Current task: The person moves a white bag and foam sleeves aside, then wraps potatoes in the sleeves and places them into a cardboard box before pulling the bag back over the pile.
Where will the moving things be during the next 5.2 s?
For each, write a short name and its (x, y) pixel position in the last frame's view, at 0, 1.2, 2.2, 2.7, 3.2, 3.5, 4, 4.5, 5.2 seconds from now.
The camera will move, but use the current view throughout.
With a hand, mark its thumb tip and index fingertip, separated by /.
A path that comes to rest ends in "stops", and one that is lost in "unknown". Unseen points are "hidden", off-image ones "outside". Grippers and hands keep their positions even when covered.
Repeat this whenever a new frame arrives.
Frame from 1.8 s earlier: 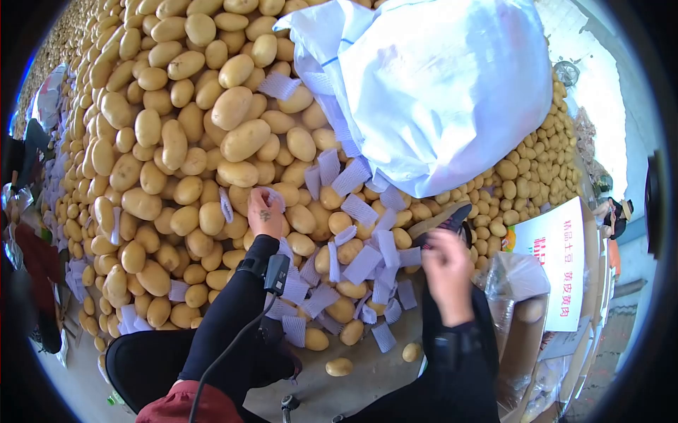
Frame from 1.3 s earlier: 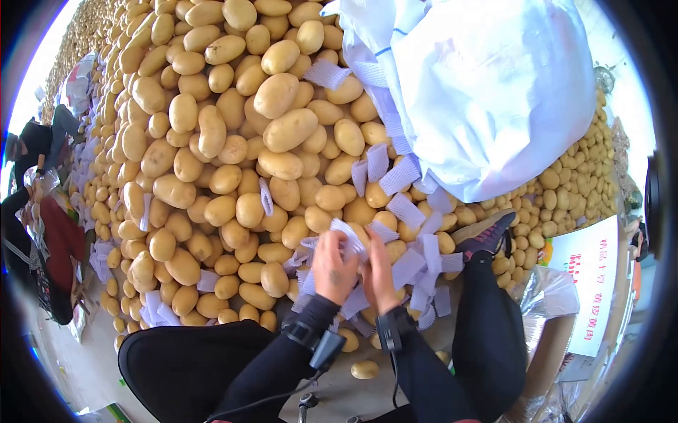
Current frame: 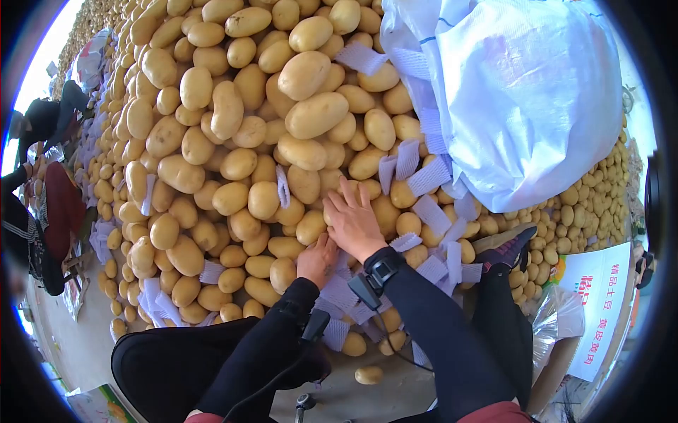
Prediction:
foam net sleeve: (337, 264) (359, 321) hidden hidden hidden hidden hidden hidden hidden
yellow potato: hidden hidden hidden hidden (375, 313) (404, 371) (568, 370) hidden hidden
foam net sleeve: hidden hidden hidden hidden (331, 319) (368, 368) (566, 361) hidden hidden
foam net sleeve: hidden hidden hidden hidden (364, 328) (385, 375) (368, 373) hidden hidden
yellow potato: (283, 275) (283, 275) (283, 275) (283, 275) (283, 275) (283, 275) (283, 275) (284, 276) (410, 358)
foam net sleeve: hidden hidden hidden hidden hidden hidden (370, 323) (380, 333) (397, 351)
left hand: (332, 254)/(332, 244) (353, 319)/(370, 320) (325, 317)/(312, 306) (312, 315)/(302, 312) (320, 323)/(325, 318) (361, 366)/(373, 366) (372, 319)/(364, 307) (363, 294)/(360, 285) (387, 366)/(392, 355)
right hand: (334, 224)/(327, 201) (410, 303)/(370, 316) (322, 281)/(329, 265) (328, 290)/(323, 272) (399, 301)/(371, 301) (430, 358)/(385, 354) (559, 378)/(579, 357) (278, 290)/(283, 262) (394, 365)/(418, 336)

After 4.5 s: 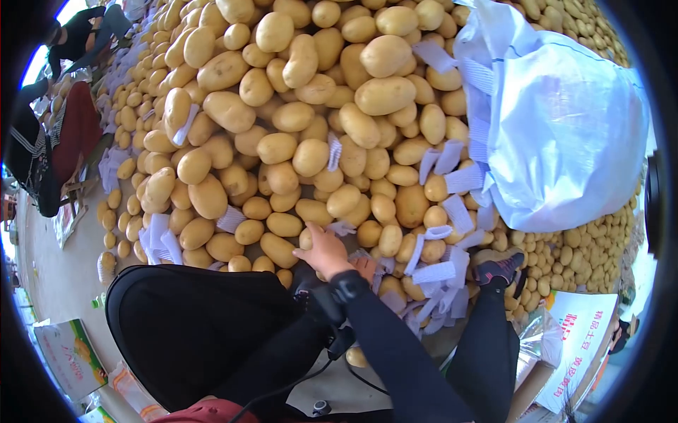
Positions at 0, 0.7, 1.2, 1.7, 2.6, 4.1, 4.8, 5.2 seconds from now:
yellow potato: (308, 239) (426, 334) (460, 393) hidden hidden hidden hidden hidden
foam net sleeve: (397, 311) (417, 329) (460, 400) hidden hidden hidden hidden hidden
foam net sleeve: hidden hidden (361, 358) (354, 321) (342, 281) hidden hidden hidden
yellow potato: hidden hidden hidden hidden hidden (404, 304) (387, 343) (403, 378)
foam net sleeve: hidden (334, 250) (334, 250) (334, 250) (334, 250) (377, 226) (367, 320) (388, 370)
left hand: (375, 275)/(374, 266) (405, 342)/(413, 332) (397, 367)/(394, 365) (359, 316)/(357, 304) (336, 267)/(339, 266) (378, 224)/(371, 223) (369, 333)/(366, 323) (382, 374)/(391, 371)
right hand: (298, 251)/(310, 225) (411, 342)/(436, 318) (480, 408)/(481, 383) (471, 297)/(481, 274) (409, 266)/(390, 255) (408, 309)/(431, 295) (388, 350)/(399, 328) (402, 394)/(416, 371)

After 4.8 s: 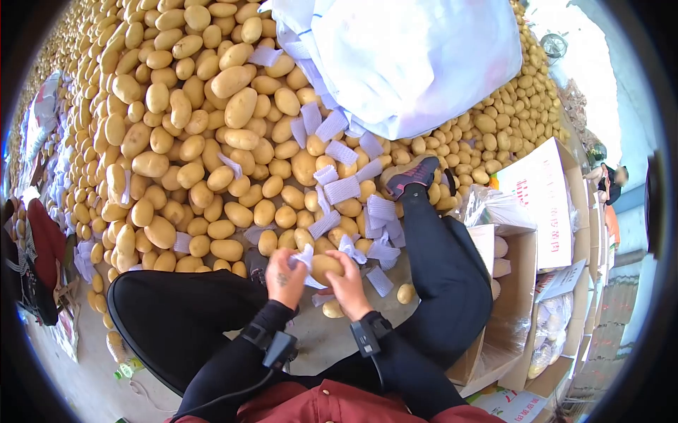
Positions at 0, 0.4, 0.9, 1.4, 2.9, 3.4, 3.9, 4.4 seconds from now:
yellow potato: (325, 270) (347, 288) (442, 279) (534, 294) hidden hidden hidden hidden
foam net sleeve: (304, 262) (339, 291) (440, 280) (531, 295) hidden hidden hidden hidden
potato in foam sleeve: hidden hidden hidden (500, 267) (500, 267) (500, 267) (503, 274) (465, 330)
foam net sleeve: hidden hidden hidden hidden (189, 202) (171, 203) (167, 207) (171, 216)
left hand: (300, 264)/(294, 258) (322, 288)/(330, 285) (361, 278)/(357, 276) (327, 232)/(327, 211) (188, 188)/(178, 186) (178, 195)/(171, 194) (169, 199)/(163, 199) (166, 208)/(160, 194)
right hand: (322, 271)/(328, 254) (349, 299)/(352, 275) (459, 295)/(459, 262) (530, 299)/(544, 287) (428, 323)/(436, 319) (442, 327)/(445, 322) (496, 273)/(506, 274) (462, 328)/(466, 322)

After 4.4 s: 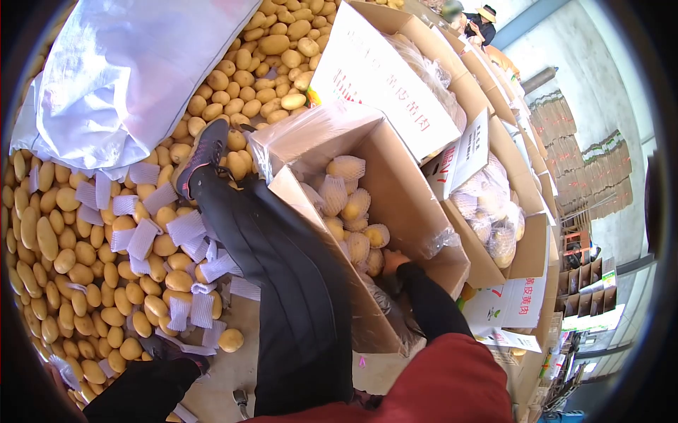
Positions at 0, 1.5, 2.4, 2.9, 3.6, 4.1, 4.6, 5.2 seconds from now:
yellow potato: hidden hidden hidden hidden hidden (138, 299) (138, 299) (145, 287)
right hand: (385, 264)/(386, 254) (378, 261)/(380, 245) (322, 202)/(327, 191) (207, 152)/(206, 136) (192, 206)/(188, 185) (208, 361)/(199, 349) (171, 307)/(165, 281) (158, 270)/(162, 266)

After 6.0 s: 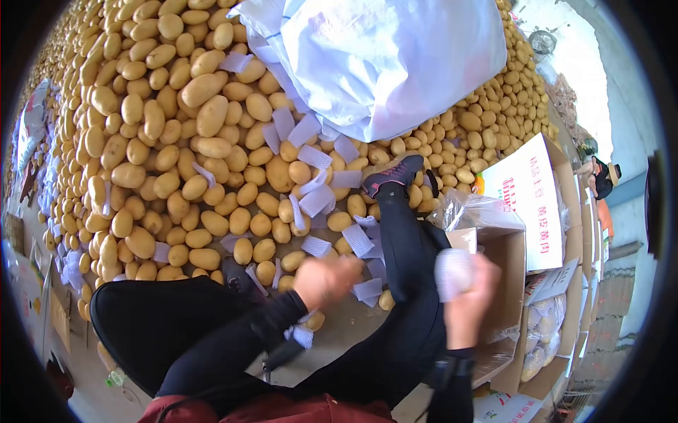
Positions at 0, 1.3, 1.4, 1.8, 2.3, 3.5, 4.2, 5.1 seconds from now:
yellow potato: hidden (331, 274) (331, 289) (503, 270) hidden hidden hidden hidden
foam net sleeve: hidden (325, 269) (329, 288) (502, 270) hidden hidden hidden hidden
yellow potato: hidden hidden hidden hidden (308, 207) (467, 270) hidden hidden
foam net sleeve: hidden (291, 210) (291, 210) (297, 198) (279, 191) (456, 269) hidden hidden
yellow potato: hidden hidden hidden (355, 206) (355, 206) (355, 206) (340, 212) hidden
left hand: (343, 278)/(351, 265) (302, 262)/(313, 259) (309, 271)/(323, 271) (300, 227)/(305, 216) (274, 208)/(275, 199) (317, 289)/(316, 283) (309, 273)/(312, 267) (267, 234)/(264, 233)
right hand: (452, 278)/(470, 259) (345, 269)/(350, 249) (351, 283)/(343, 260) (501, 277)/(512, 259) (307, 208)/(312, 196) (471, 280)/(482, 256) (332, 221)/(344, 200) (348, 233)/(351, 215)

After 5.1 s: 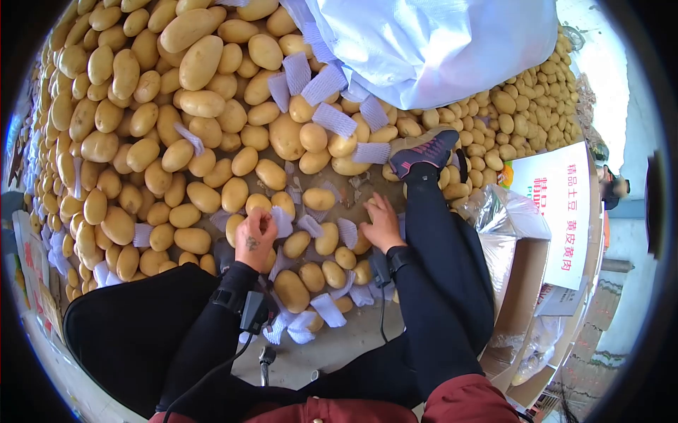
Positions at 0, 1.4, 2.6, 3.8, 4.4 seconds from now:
foam net sleeve: (280, 222) (47, 280) hidden (100, 261) (70, 293)
right hand: (366, 216)/(372, 195) (286, 323)/(288, 313) (285, 348)/(280, 339) (298, 307)/(300, 293) (284, 289)/(290, 286)

